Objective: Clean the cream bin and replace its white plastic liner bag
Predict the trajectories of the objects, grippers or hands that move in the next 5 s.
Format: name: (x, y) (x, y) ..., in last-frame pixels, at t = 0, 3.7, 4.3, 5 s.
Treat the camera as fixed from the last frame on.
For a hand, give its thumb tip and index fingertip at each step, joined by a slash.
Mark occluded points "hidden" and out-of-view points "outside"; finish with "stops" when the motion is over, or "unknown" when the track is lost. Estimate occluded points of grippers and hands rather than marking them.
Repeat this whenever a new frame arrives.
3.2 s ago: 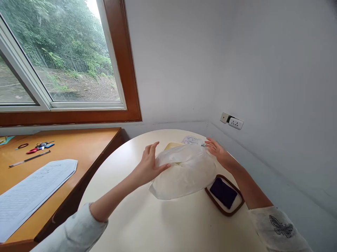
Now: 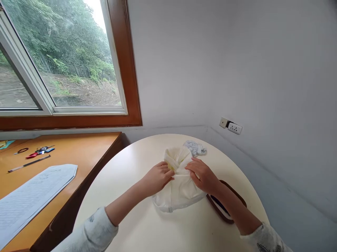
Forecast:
white plastic liner bag: (178, 185) (178, 196) (177, 196) (174, 193)
left hand: (175, 177)/(172, 179) (178, 192)/(179, 197) (179, 193)/(177, 184) (176, 163)/(176, 150)
right hand: (192, 171)/(184, 170) (175, 182)/(174, 181) (191, 160)/(185, 148) (196, 181)/(191, 176)

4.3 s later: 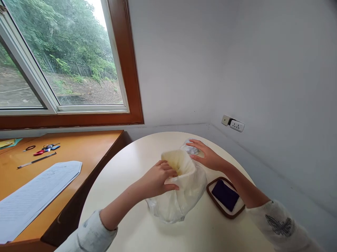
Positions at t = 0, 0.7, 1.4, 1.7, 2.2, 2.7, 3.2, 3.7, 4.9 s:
brown bin rim ring: (226, 197) (226, 197) (226, 197) (226, 197) (226, 197) (226, 197) (227, 194) (230, 186) (173, 154)
left hand: (180, 188)/(179, 180) (178, 159)/(177, 147) (166, 180)/(158, 147) (171, 183)/(158, 149) (174, 186)/(158, 152) (168, 182)/(153, 150) (152, 164)/(152, 166) (172, 179)/(177, 177) (164, 150)/(166, 147)
right hand: (191, 156)/(186, 145) (197, 177)/(192, 172) (189, 181)/(198, 150) (186, 182)/(195, 152) (182, 184)/(191, 155) (188, 182)/(198, 154) (218, 205)/(219, 206) (227, 201)/(227, 199) (188, 170)/(183, 168)

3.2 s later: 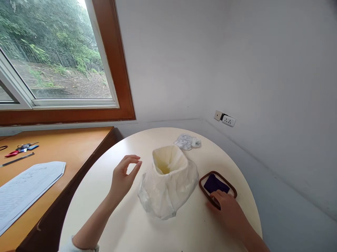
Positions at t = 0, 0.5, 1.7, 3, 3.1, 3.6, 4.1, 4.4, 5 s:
brown bin rim ring: (217, 190) (221, 182) (163, 155) (162, 151) (163, 152) (166, 146) (162, 150) (168, 157) (168, 158)
left hand: (141, 163)/(141, 165) (162, 178)/(167, 176) (154, 147)/(157, 144) (151, 141)/(151, 144) (152, 141)/(152, 144) (152, 148)/(156, 147) (160, 165)/(163, 166) (172, 172)/(174, 175) (172, 173)/(175, 174)
right hand: (209, 200)/(210, 200) (218, 195)/(218, 193) (179, 168)/(174, 165) (184, 167)/(180, 154) (184, 167)/(181, 154) (184, 158)/(180, 147) (178, 141)/(173, 136) (174, 143)/(168, 142) (174, 145)/(167, 148)

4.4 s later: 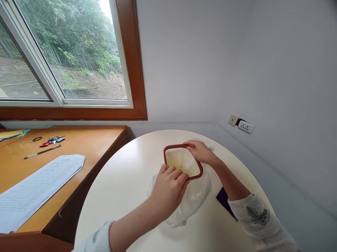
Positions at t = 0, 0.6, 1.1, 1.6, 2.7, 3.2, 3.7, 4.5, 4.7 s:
white plastic liner bag: (189, 196) (189, 196) (189, 196) (189, 196) (208, 190) (216, 186) (223, 182) (219, 184) (219, 184)
small cream bin: (183, 172) (183, 172) (183, 172) (183, 172) (207, 171) (215, 168) (222, 165) (220, 167) (220, 167)
brown bin rim ring: (183, 162) (182, 163) (181, 165) (181, 165) (205, 158) (214, 154) (223, 151) stops
dark purple cloth: (225, 201) (225, 201) (225, 201) (225, 201) (241, 209) (242, 208) (242, 203) (241, 208) (241, 208)
left hand: (186, 178)/(187, 181) (185, 179)/(188, 181) (184, 181)/(188, 182) (171, 177)/(178, 178) (195, 163)/(191, 151) unknown
right hand: (187, 147)/(181, 145) (187, 149)/(180, 151) (186, 154)/(172, 149) (204, 153)/(197, 147) (235, 216)/(231, 200) (243, 224)/(232, 204) (237, 215)/(233, 199) (177, 216)/(173, 191) unknown

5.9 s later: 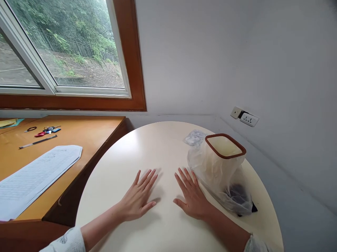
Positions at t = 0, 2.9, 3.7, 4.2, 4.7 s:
left hand: (156, 201)/(159, 176) (150, 197)/(156, 185) (150, 197)/(156, 185) (148, 192)/(149, 196) (172, 177)/(171, 182)

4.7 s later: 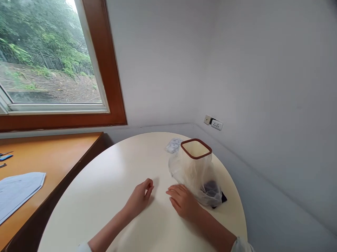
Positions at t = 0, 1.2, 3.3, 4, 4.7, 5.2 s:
white plastic liner bag: (195, 174) (195, 176) hidden hidden (141, 191) (141, 191)
small cream bin: (195, 161) (191, 162) hidden hidden (148, 173) (148, 173)
brown bin rim ring: (196, 148) (192, 148) (132, 162) (127, 159) (191, 165) (196, 170)
left hand: (152, 186)/(152, 191) (186, 167)/(178, 150) unknown
right hand: (173, 198)/(165, 194) (208, 156)/(205, 148) (136, 173)/(134, 174) (133, 171)/(130, 175) (188, 174)/(188, 174) (188, 175)/(188, 173)

